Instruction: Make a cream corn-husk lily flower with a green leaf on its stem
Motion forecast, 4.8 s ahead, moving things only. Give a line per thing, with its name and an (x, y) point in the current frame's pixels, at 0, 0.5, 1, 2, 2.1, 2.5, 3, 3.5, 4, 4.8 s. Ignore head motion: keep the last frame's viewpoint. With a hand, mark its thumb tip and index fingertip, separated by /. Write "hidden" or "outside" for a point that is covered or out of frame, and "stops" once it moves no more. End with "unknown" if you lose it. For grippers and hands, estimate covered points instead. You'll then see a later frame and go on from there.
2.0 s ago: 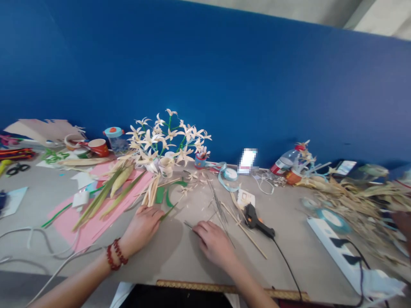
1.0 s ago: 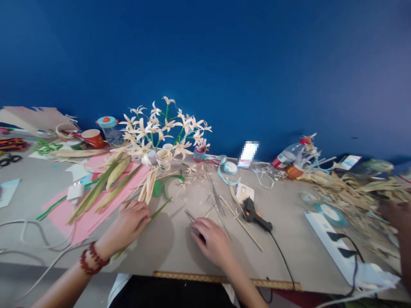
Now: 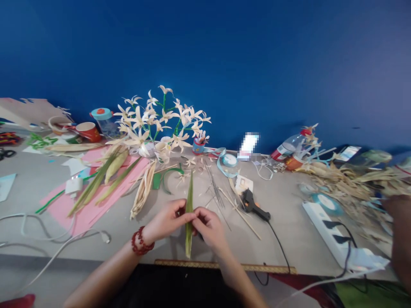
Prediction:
green corn-husk leaf: (189, 216) (191, 214) (192, 209) (140, 209) (134, 209) (132, 194) stops
thin green husk strip: hidden hidden hidden (251, 206) (276, 214) (208, 219) (199, 217) (197, 215) (194, 220) (196, 222)
left hand: (195, 213)/(186, 217) (194, 216)/(189, 222) (190, 216)/(182, 224) unknown
right hand: (190, 215)/(195, 223) (195, 219)/(195, 225) (195, 219)/(197, 225) (253, 206)/(253, 207) (277, 209)/(275, 210) (211, 209)/(210, 216) (204, 214)/(203, 219) (201, 211)/(203, 218) (198, 216)/(199, 218) (201, 220)/(204, 223)

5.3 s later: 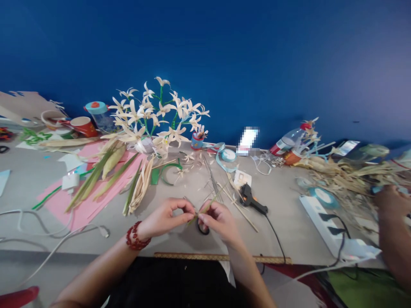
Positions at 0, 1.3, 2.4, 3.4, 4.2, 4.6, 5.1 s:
thin green husk strip: (196, 216) (197, 212) (187, 208) (195, 212) (196, 212) (195, 215) (197, 218)
left hand: (195, 215)/(195, 218) (188, 213)/(191, 211) (186, 195)/(184, 199) (192, 202)/(190, 180) (194, 201)/(190, 181) (197, 202)/(195, 208) (198, 203)/(195, 212)
right hand: (198, 215)/(202, 217) (206, 207)/(208, 209) (213, 224)/(214, 223) (198, 232)/(206, 232) stops

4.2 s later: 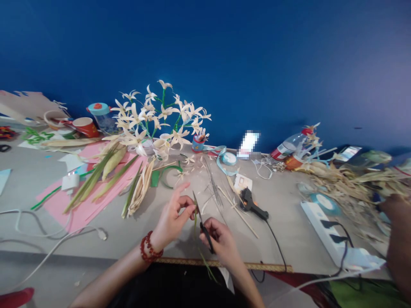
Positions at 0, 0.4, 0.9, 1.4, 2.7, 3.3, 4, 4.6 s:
thin green husk strip: (195, 216) (194, 219) (196, 222) (196, 222) (193, 216) (190, 210) (197, 227) (198, 208)
left hand: (193, 205)/(190, 184) (196, 206)/(195, 212) (198, 207)/(194, 216) (198, 207)/(195, 216) (190, 200)/(188, 204) (184, 194)/(182, 198) (192, 229)/(194, 235) (195, 208)/(191, 214)
right hand: (197, 234)/(208, 236) (198, 233)/(208, 234) (197, 234)/(205, 235) (197, 234)/(204, 236) (213, 232)/(215, 224) (197, 225)/(198, 228) (201, 227)/(204, 236) (217, 229)/(214, 229)

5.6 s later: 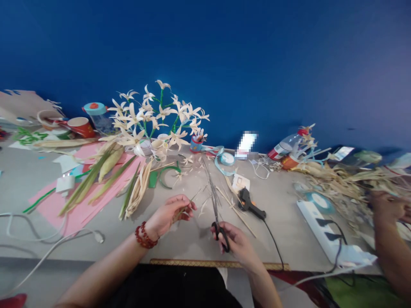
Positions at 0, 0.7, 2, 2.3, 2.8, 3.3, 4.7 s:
thin green husk strip: (191, 203) (197, 214) (196, 214) (196, 216) (198, 214) (194, 212) (191, 216)
black-handled scissors: (217, 225) (211, 230) stops
left hand: (191, 201)/(187, 207) (196, 212)/(191, 219) (194, 216)/(191, 217) (195, 217)/(191, 223) (188, 210)/(187, 221) (189, 214)/(192, 216) (189, 209)/(187, 223)
right hand: (216, 232)/(213, 231) (208, 236)/(221, 244) (202, 209)/(204, 216) (200, 214)/(200, 217) (199, 216)/(198, 213) (199, 210)/(199, 212) (194, 212)/(193, 217)

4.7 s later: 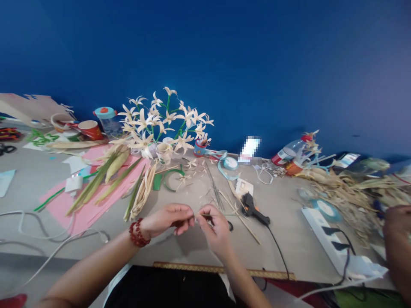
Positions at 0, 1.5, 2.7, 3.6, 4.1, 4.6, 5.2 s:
thin green husk strip: (195, 219) (206, 210) (188, 218) (190, 220) (187, 213) (186, 205) (191, 207)
left hand: (194, 212)/(192, 225) (204, 212)/(204, 217) (182, 219)/(184, 223) (183, 227)/(183, 226) (174, 221)/(188, 221) (178, 209)/(186, 206) (176, 215)/(189, 213)
right hand: (198, 215)/(198, 220) (208, 210)/(209, 215) (194, 216)/(195, 220) (198, 219)/(194, 220) (193, 212)/(193, 218) (189, 206)/(187, 211) (198, 203)/(199, 209)

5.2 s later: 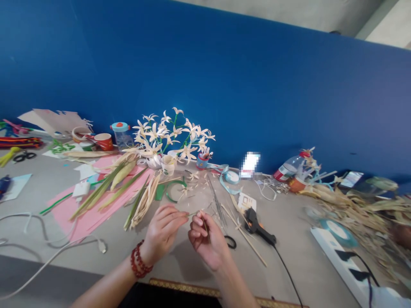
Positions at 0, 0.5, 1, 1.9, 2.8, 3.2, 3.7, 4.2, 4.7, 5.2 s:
thin green husk strip: (193, 214) (192, 223) (191, 220) (194, 225) (191, 231) (193, 232) (197, 232) (203, 230) (201, 232) (200, 232)
left hand: (178, 222)/(190, 220) (183, 223)/(191, 220) (187, 218)/(188, 220) (189, 223)/(189, 227) (189, 224)/(192, 226) (189, 227)/(191, 227) (189, 228)/(191, 226) (194, 236)/(199, 224) (201, 233)/(202, 236) (193, 235)/(196, 239)
right hand: (200, 210)/(201, 217) (193, 219)/(190, 226) (195, 226)/(192, 229) (199, 228)/(197, 226) (196, 236)/(191, 239) (198, 236)/(198, 226) (210, 226)/(206, 229) (211, 226)/(209, 230) (206, 228)/(205, 234) (207, 226)/(206, 233)

